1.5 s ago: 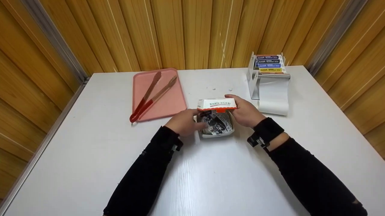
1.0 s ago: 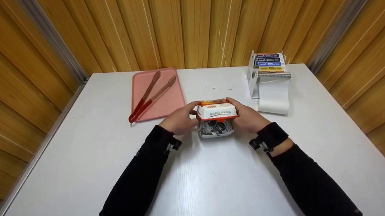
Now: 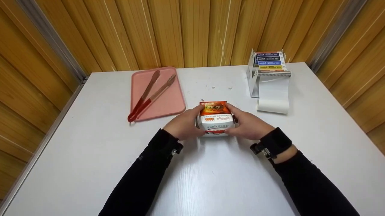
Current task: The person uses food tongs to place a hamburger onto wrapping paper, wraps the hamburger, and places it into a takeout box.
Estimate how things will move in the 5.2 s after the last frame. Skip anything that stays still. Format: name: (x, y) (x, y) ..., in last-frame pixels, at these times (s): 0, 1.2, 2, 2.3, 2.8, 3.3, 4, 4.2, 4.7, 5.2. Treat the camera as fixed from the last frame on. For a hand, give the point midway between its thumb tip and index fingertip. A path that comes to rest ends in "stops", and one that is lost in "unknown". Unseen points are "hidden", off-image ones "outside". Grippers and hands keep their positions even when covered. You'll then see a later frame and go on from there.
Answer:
right hand: (228, 119) (227, 118) (227, 111) (224, 115) (226, 116) (224, 117) (222, 119) (222, 119) (219, 119) (218, 118)

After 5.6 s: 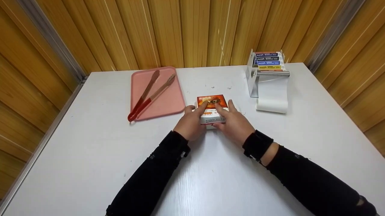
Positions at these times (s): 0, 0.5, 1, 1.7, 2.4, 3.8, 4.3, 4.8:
left hand: (209, 116) (207, 116) (206, 116) (211, 115) (213, 116) (211, 112) (210, 111) (206, 108)

